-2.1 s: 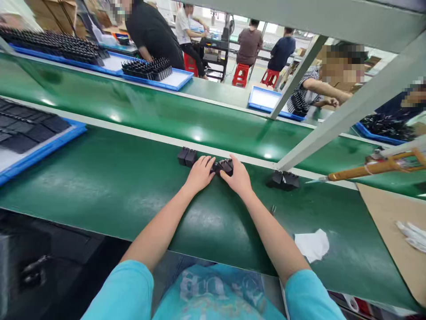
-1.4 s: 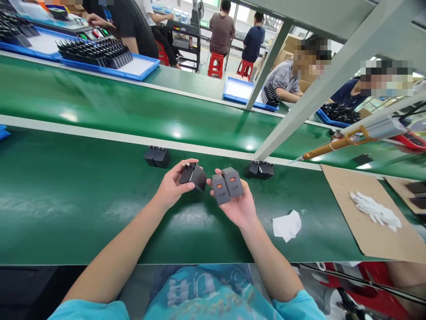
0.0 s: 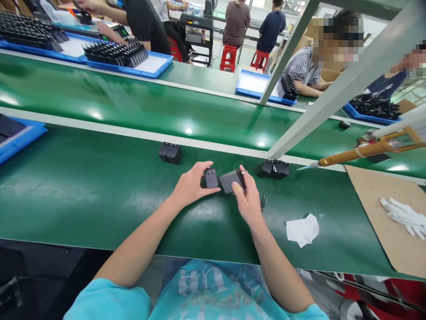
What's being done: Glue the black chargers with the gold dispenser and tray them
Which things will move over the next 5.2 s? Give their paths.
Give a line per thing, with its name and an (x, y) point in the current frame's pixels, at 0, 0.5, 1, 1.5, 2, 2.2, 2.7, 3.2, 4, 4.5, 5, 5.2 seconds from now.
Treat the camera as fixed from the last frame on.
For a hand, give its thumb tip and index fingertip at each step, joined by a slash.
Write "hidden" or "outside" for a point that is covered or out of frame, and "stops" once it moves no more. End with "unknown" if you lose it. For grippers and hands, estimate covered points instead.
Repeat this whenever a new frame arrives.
single black charger: (211, 178) (219, 186) (214, 185) (208, 179) (173, 187) (103, 196) outside outside hidden hidden hidden hidden
pair of black chargers: (232, 181) (226, 186) (221, 185) (216, 181) (181, 188) (115, 197) outside outside hidden hidden hidden hidden
pair of black chargers: (170, 153) (170, 153) (170, 153) (170, 153) (170, 153) (170, 153) (170, 153) (170, 153) (170, 153) (174, 150) (214, 179) (218, 184)
left hand: (218, 189)/(212, 163) (223, 196)/(225, 170) (217, 192)/(223, 174) (226, 191)/(205, 162) (178, 189)/(163, 164) (107, 196)/(92, 177) outside outside unknown
right hand: (234, 183)/(240, 167) (221, 193)/(232, 169) (215, 197)/(227, 176) (240, 197)/(238, 179) (239, 206)/(236, 189) (227, 218)/(222, 204) (99, 229)/(92, 215) (95, 225)/(90, 214) (95, 226)/(94, 213) (119, 233)/(114, 225) (158, 249)/(150, 241) (158, 249)/(150, 241)

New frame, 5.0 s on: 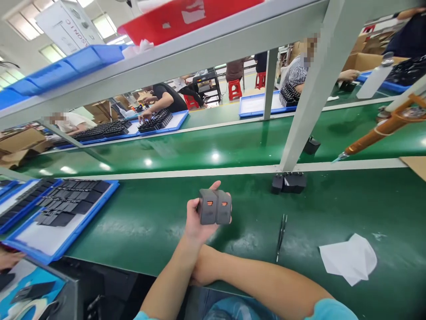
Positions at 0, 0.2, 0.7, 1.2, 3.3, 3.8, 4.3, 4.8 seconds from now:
pair of black chargers: (215, 207) (216, 212) (212, 215) (208, 216) hidden hidden hidden hidden
black charger with loose plug cap: (311, 146) (311, 146) (311, 146) (311, 146) (311, 146) (234, 147) (251, 177) (248, 211)
left hand: (199, 196)/(218, 183) (197, 201)/(219, 182) (192, 206)/(215, 186) (188, 210)/(210, 188) unknown
right hand: (182, 280)/(176, 272) (181, 280)/(176, 272) (183, 281)/(177, 272) (183, 282)/(181, 272) (181, 264)/(177, 261) unknown

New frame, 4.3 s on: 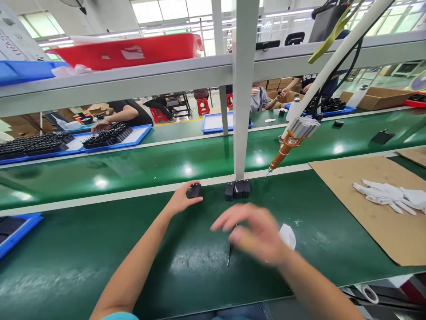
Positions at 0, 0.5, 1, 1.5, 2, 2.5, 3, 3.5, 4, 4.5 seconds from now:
black charger with loose plug cap: (194, 190) (189, 228) (181, 240) (180, 263) (188, 257) (183, 263) (182, 260) (190, 258) (187, 241) (191, 226)
gold glue dispenser: (286, 147) (286, 150) (284, 162) (256, 201) (230, 216) (232, 220) (224, 223) (210, 230) (229, 216) (272, 175)
left hand: (201, 198)/(200, 183) (205, 218)/(209, 212) (198, 235)/(198, 220) (196, 252)/(198, 238) (203, 259)/(199, 244) (200, 261)/(196, 246) (200, 258)/(196, 241) (208, 255)/(203, 238) (204, 239)/(203, 225) (204, 239)/(209, 212)
right hand: (240, 221)/(232, 213) (291, 146)/(295, 138) (272, 170)/(275, 160) (241, 208)/(242, 198) (223, 224)/(216, 211) (228, 229)/(221, 211) (225, 230)/(220, 206) (214, 235)/(210, 221) (240, 225)/(235, 201) (257, 196)/(271, 178)

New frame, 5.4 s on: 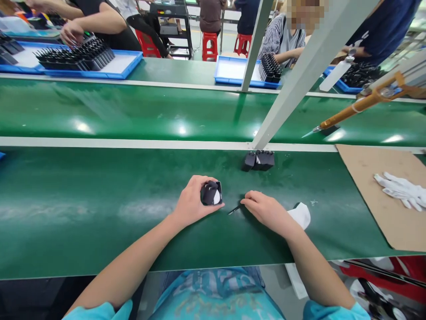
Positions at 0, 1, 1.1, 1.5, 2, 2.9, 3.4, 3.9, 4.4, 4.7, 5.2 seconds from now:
black charger with loose plug cap: (211, 193) (216, 200) (217, 200) (219, 205) (208, 188) (212, 186) (215, 184) (196, 170) (181, 171) stops
black charger with loose plug cap: (329, 130) (329, 130) (329, 130) (329, 130) (329, 130) (329, 130) (329, 130) (329, 130) (247, 132) (219, 133) (211, 190)
black tweezers: (237, 208) (256, 211) (257, 211) (256, 200) (252, 195) (237, 202) (237, 200) (233, 204) (233, 204) (233, 204) hidden
left hand: (221, 203)/(213, 182) (225, 210)/(220, 188) (225, 212)/(221, 188) (227, 221)/(223, 193) (208, 198)/(215, 178) (212, 184)/(217, 168) (217, 183)/(214, 174) (200, 172)/(196, 159) (198, 172)/(187, 150) (200, 176)/(194, 156) (214, 196)/(213, 168)
right hand: (249, 205)/(243, 203) (250, 212)/(249, 210) (250, 210)/(248, 209) (251, 204)/(252, 198) (255, 197)/(243, 193) (242, 203)/(236, 203) (242, 203)/(236, 202) (246, 192)/(234, 183) (235, 122)/(238, 110) (222, 134)/(217, 118) (211, 191)/(207, 169)

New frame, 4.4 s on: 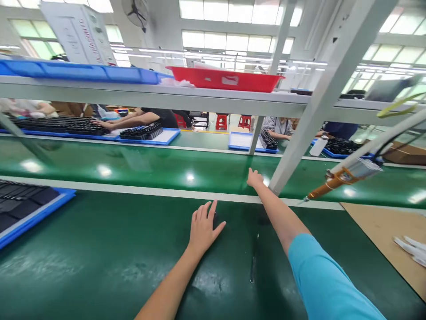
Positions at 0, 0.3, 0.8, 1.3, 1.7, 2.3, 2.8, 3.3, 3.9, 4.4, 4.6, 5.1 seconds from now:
black charger with loose plug cap: (254, 189) (237, 188) (238, 241) (244, 245) (248, 237) (241, 248) (244, 245) (243, 237) (247, 235) (246, 234) (249, 233) (245, 235)
left hand: (222, 220)/(215, 200) (224, 224)/(222, 206) (235, 249)/(234, 217) (244, 250)/(238, 221) (240, 241)/(238, 221) (234, 233)/(236, 226) (237, 245)/(235, 229) (229, 231)/(237, 230) (231, 229)/(231, 224) (231, 232)/(231, 224) (231, 232)/(235, 225) (239, 242)/(231, 219)
right hand: (248, 179)/(250, 169) (239, 188)/(235, 175) (234, 240)/(230, 218) (241, 250)/(238, 228) (242, 249)/(240, 227) (237, 254)/(237, 232) (236, 255)/(236, 233) (237, 256)/(235, 234) (241, 246)/(243, 225) stops

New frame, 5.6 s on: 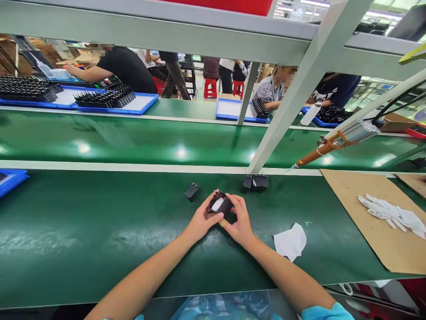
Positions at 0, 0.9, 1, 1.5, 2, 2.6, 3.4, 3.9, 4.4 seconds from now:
black charger with loose plug cap: (220, 204) (213, 209) (213, 210) (212, 206) (208, 203) (209, 203) (209, 208) (212, 205) (215, 203)
gold glue dispenser: (323, 150) (320, 155) (319, 156) (286, 173) (278, 170) (278, 172) (289, 179) (283, 170) (280, 164)
left hand: (222, 214)/(219, 193) (220, 216)/(218, 202) (218, 213)/(217, 201) (218, 211)/(215, 198) (214, 207)/(210, 194) (216, 208)/(210, 196) (215, 213)/(208, 199) unknown
right hand: (220, 217)/(226, 196) (330, 162)/(328, 151) (322, 161)/(322, 150) (268, 176)/(259, 171) (263, 177)/(253, 170) (267, 180)/(255, 167) (278, 190)/(249, 171) unknown

